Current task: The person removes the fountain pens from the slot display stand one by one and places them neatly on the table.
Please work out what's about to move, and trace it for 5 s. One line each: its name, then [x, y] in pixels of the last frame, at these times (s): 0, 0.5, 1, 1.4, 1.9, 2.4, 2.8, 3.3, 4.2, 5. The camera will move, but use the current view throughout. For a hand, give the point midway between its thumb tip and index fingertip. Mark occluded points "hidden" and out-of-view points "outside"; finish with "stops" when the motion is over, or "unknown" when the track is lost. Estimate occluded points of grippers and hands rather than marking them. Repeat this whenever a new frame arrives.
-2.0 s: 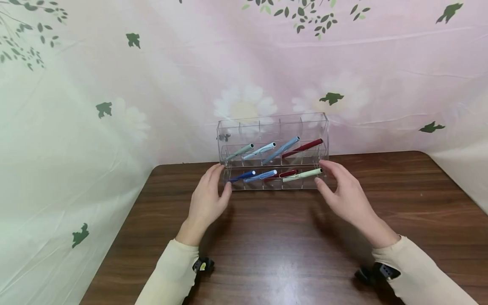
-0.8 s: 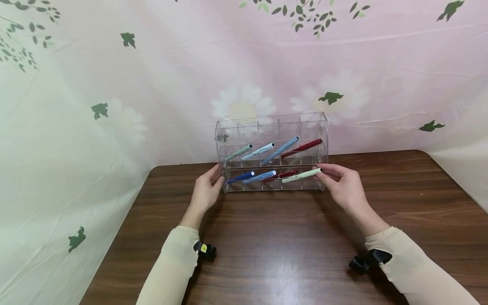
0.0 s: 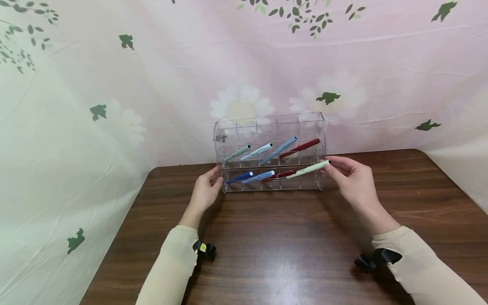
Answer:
pale green fountain pen: [308, 169] [321, 165] [333, 170] [340, 174] [345, 184] [347, 192] [347, 197] [346, 202] [344, 207] [343, 206]
right hand: [331, 162] [343, 154] [355, 151] [357, 155] [357, 159] [353, 165] [350, 170] [346, 178] [343, 184] [349, 175]

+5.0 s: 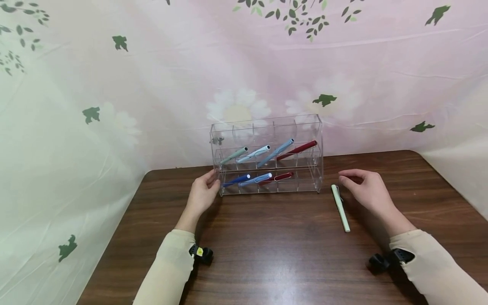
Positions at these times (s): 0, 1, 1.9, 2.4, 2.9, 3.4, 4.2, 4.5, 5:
dark red fountain pen: [297, 150] [297, 150] [297, 151] [297, 151] [300, 148] [304, 146] [321, 140] [328, 141] [339, 150]
right hand: [346, 177] [330, 157] [318, 142] [318, 142] [321, 140] [328, 137] [351, 130] [360, 130] [369, 134]

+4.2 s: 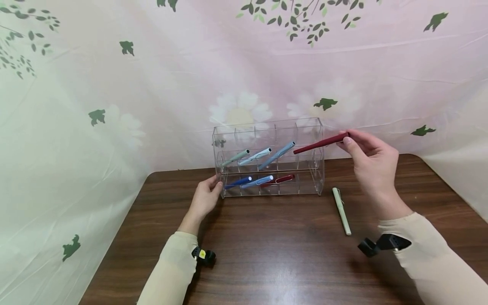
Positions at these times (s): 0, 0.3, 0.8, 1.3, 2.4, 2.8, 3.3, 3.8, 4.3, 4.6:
dark red fountain pen: [322, 143] [329, 143] [339, 153] [345, 169] [354, 194] [352, 199] [351, 205] [352, 208] [353, 208] [360, 210]
right hand: [351, 133] [360, 133] [369, 137] [369, 147] [362, 169] [358, 175] [352, 182] stops

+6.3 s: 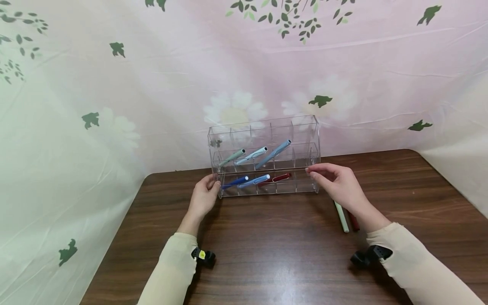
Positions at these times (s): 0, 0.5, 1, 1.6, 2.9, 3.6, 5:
dark red fountain pen with silver clip: [275, 179] [275, 179] [275, 179] [275, 179] [293, 170] [310, 166] [342, 173]
right hand: [314, 173] [298, 174] [292, 176] [290, 176] [314, 164] [333, 157] [366, 156]

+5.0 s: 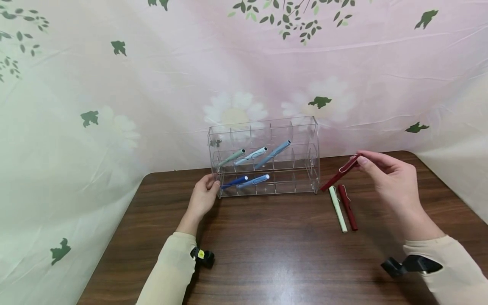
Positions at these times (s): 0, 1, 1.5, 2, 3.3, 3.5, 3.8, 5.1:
dark red fountain pen with silver clip: [341, 173] [357, 188] [360, 196] [360, 202] [357, 207] stops
right hand: [365, 156] [367, 160] [365, 168] [362, 175] [360, 183] [363, 180] [360, 172] [330, 156]

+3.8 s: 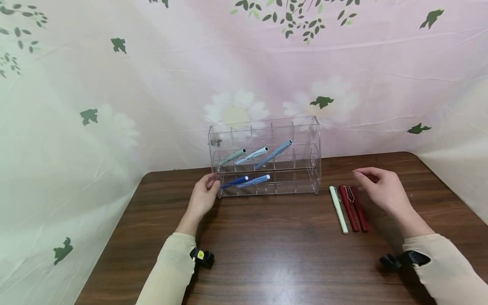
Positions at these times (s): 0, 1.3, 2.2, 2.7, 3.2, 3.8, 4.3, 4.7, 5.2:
right hand: [361, 173] [332, 157] [317, 150] [307, 146] [299, 140] [291, 141] stops

